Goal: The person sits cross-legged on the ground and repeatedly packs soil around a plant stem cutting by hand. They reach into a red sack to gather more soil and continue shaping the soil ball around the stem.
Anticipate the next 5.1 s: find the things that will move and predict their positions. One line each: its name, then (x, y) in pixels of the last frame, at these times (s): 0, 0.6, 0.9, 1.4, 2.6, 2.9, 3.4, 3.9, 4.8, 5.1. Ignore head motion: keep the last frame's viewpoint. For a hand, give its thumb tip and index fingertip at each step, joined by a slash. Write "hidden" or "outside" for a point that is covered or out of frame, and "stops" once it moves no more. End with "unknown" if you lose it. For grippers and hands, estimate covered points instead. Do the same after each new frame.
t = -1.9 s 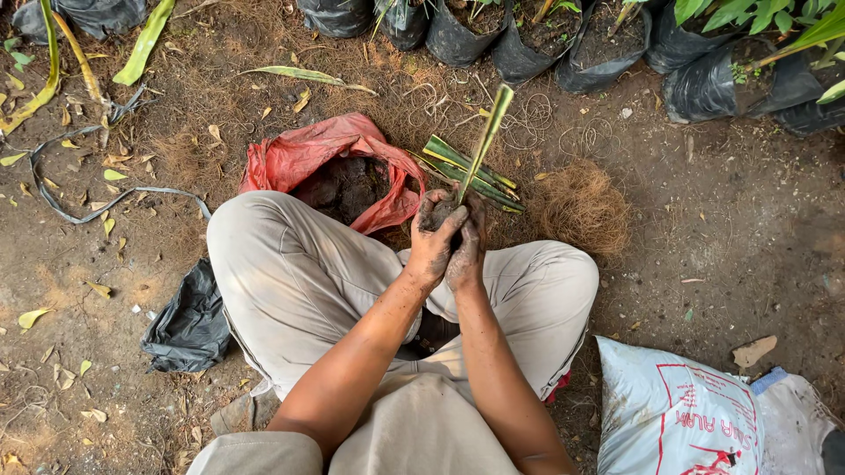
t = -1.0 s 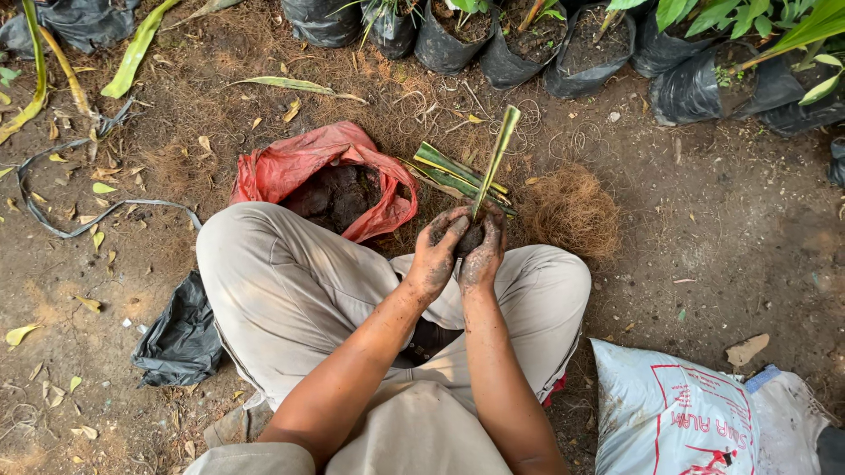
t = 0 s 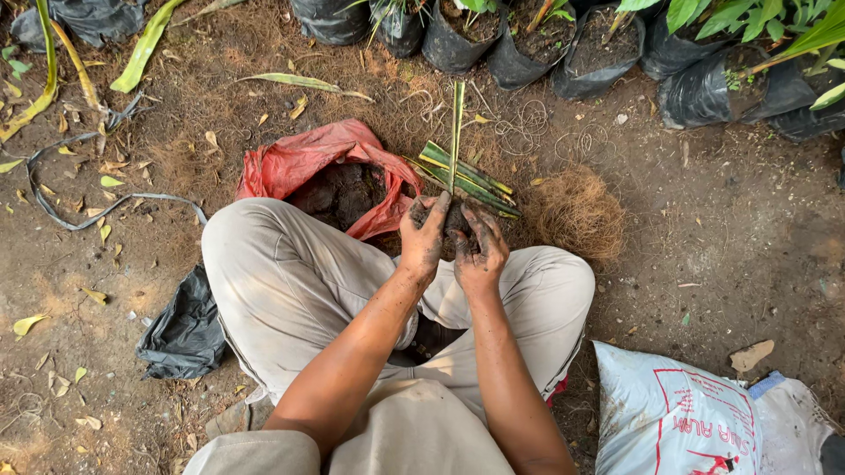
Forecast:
leaf cutting with soil ball: (452, 185) (488, 228) (490, 230) (494, 231) (476, 213) (456, 200) (461, 206) (460, 202) (464, 206) (473, 215)
left hand: (442, 199)/(446, 207) (473, 246)/(471, 225) (466, 243)/(468, 227) (470, 237)/(465, 226) (471, 232)/(470, 223) (439, 209)/(451, 211) (451, 212)/(455, 224) (444, 211)/(454, 222) (447, 210)/(457, 215) (456, 223)/(460, 217)
right hand: (457, 228)/(467, 210) (493, 234)/(478, 207) (495, 239)/(477, 226) (499, 242)/(482, 230) (485, 217)/(474, 204) (475, 224)/(475, 207) (449, 244)/(464, 218) (458, 239)/(461, 217) (455, 239)/(472, 212) (465, 228)/(477, 199)

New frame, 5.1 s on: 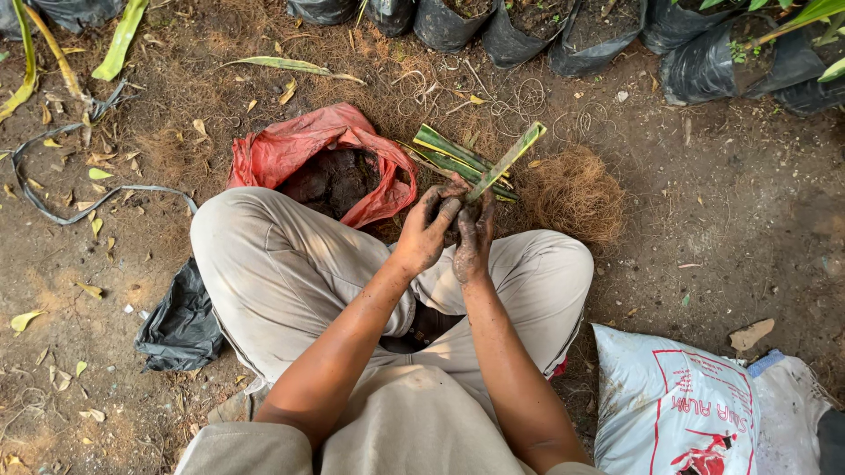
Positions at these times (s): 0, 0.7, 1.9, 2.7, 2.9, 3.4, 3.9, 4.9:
leaf cutting with soil ball: (474, 194) (494, 207) (479, 206) (449, 195) (449, 202) (453, 206) (458, 226) (456, 215)
left hand: (454, 204)/(459, 197) (480, 246)/(477, 195) (450, 236)/(457, 207) (428, 196)/(444, 195) (438, 201)/(449, 205) (436, 193)/(442, 189) (448, 209)/(451, 199) (438, 202)/(440, 196)
right hand: (466, 210)/(479, 176) (522, 216)/(496, 200) (487, 220)/(464, 208) (441, 218)/(460, 193) (449, 220)/(459, 189) (475, 211)/(465, 181) (496, 211)/(487, 167) (463, 223)/(453, 197)

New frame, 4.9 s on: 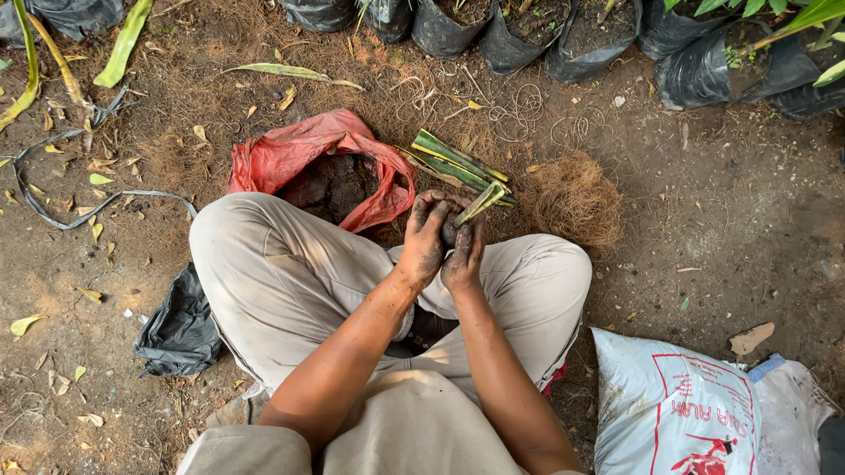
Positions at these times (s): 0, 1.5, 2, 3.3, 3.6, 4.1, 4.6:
leaf cutting with soil ball: (461, 219) (494, 207) (496, 218) (486, 188) (478, 186) (467, 177) (452, 158)
left hand: (442, 206)/(445, 200) (463, 213)/(471, 203) (465, 227)/(473, 211) (469, 245)/(472, 196) (452, 238)/(455, 188) (456, 237)/(448, 185) (442, 210)/(437, 167)
right hand: (468, 227)/(458, 201) (497, 214)/(478, 196) (506, 227)/(490, 202) (495, 210)/(471, 195) (489, 205)/(465, 193) (483, 189)/(462, 181) (467, 172)/(451, 168)

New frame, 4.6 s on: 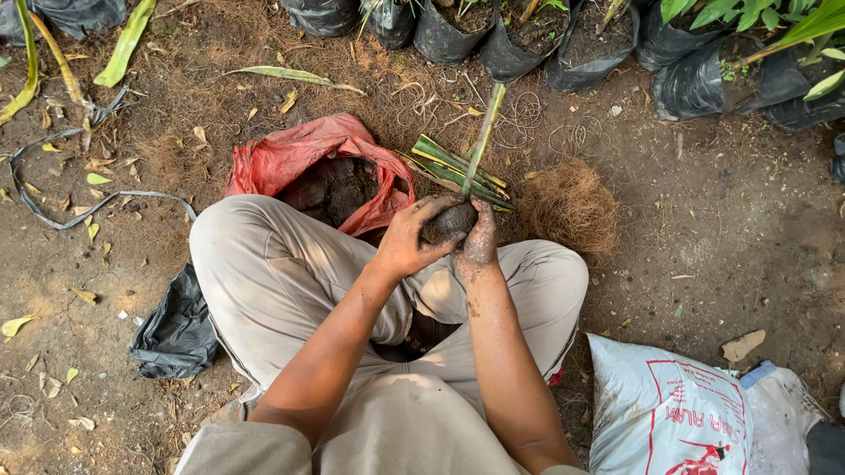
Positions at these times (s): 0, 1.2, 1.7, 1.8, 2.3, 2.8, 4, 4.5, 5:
leaf cutting with soil ball: (466, 187) (431, 327) (446, 302) (456, 290) (475, 273) (487, 281) (460, 287) (461, 279) (458, 269)
left hand: (458, 240)/(455, 199) (426, 301)/(425, 291) (430, 296)/(433, 289) (431, 296)/(434, 284) (448, 283)/(428, 247) (444, 274)/(449, 265) (453, 272)/(455, 268) (453, 267)/(448, 258) (448, 262)/(446, 264)
right hand: (479, 198)/(463, 194) (436, 352)/(435, 319) (464, 309)/(451, 290) (476, 300)/(460, 281) (448, 301)/(466, 269) (453, 296)/(472, 275) (435, 289)/(487, 269) (433, 286)/(482, 257) (429, 289)/(486, 255)

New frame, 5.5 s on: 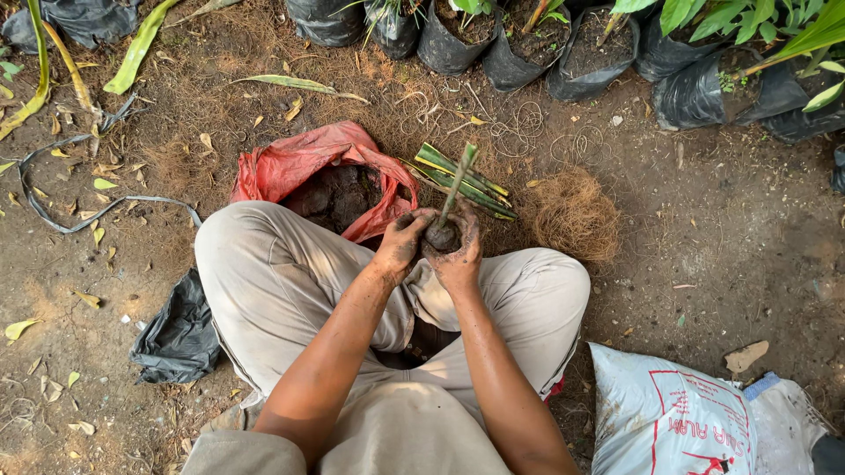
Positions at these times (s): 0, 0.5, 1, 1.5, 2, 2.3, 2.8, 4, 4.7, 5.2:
leaf cutting with soil ball: (445, 214) (445, 223) (442, 228) (427, 215) (342, 179) (331, 167) (340, 164) (325, 158) (311, 158) (313, 160)
left hand: (428, 216)/(436, 214) (428, 225)/(438, 223) (426, 225)/(418, 220) (419, 220)/(421, 211) (333, 171)/(356, 171) (321, 166)/(346, 166) (325, 160)/(341, 164) (311, 156)/(327, 159) (298, 161)/(316, 162) (298, 160)/(313, 162)
right hand: (421, 244)/(455, 211) (423, 238)/(435, 220) (413, 240)/(424, 219) (410, 242)/(420, 213) (383, 218)/(373, 204) (351, 199)/(359, 175) (329, 210)/(341, 181) (319, 219)/(349, 181) (305, 196)/(306, 160) (315, 206)/(311, 166)

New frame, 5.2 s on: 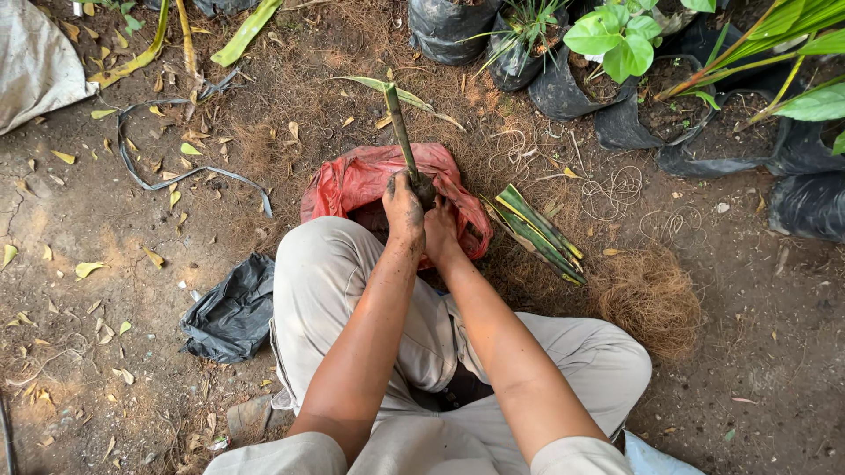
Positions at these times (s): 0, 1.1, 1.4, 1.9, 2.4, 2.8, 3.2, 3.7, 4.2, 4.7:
leaf cutting with soil ball: (413, 173) (417, 171) (414, 167) (402, 173) (441, 198) (443, 204) (442, 194) (444, 177) (498, 193) (503, 201)
clump of dark soil: hidden hidden hidden (445, 213) (452, 216) (455, 222) (462, 224) (485, 228) (513, 230) (504, 239)
left hand: (400, 170)/(413, 175) (405, 169)/(416, 178) (403, 167)/(414, 176) (387, 170)/(400, 181) (440, 180)/(408, 179) (435, 194)/(393, 183) (430, 187)/(400, 185) (426, 179)/(442, 181) (475, 202)/(494, 198) (485, 207)/(496, 205)
right hand: (403, 215)/(408, 177) (413, 210)/(422, 180) (418, 208)/(424, 184) (440, 202)/(443, 193) (447, 203)/(456, 194) (454, 208)/(461, 200) (468, 219)/(475, 210) (495, 231)/(503, 219) (507, 239)/(528, 226) (501, 240)/(520, 223)

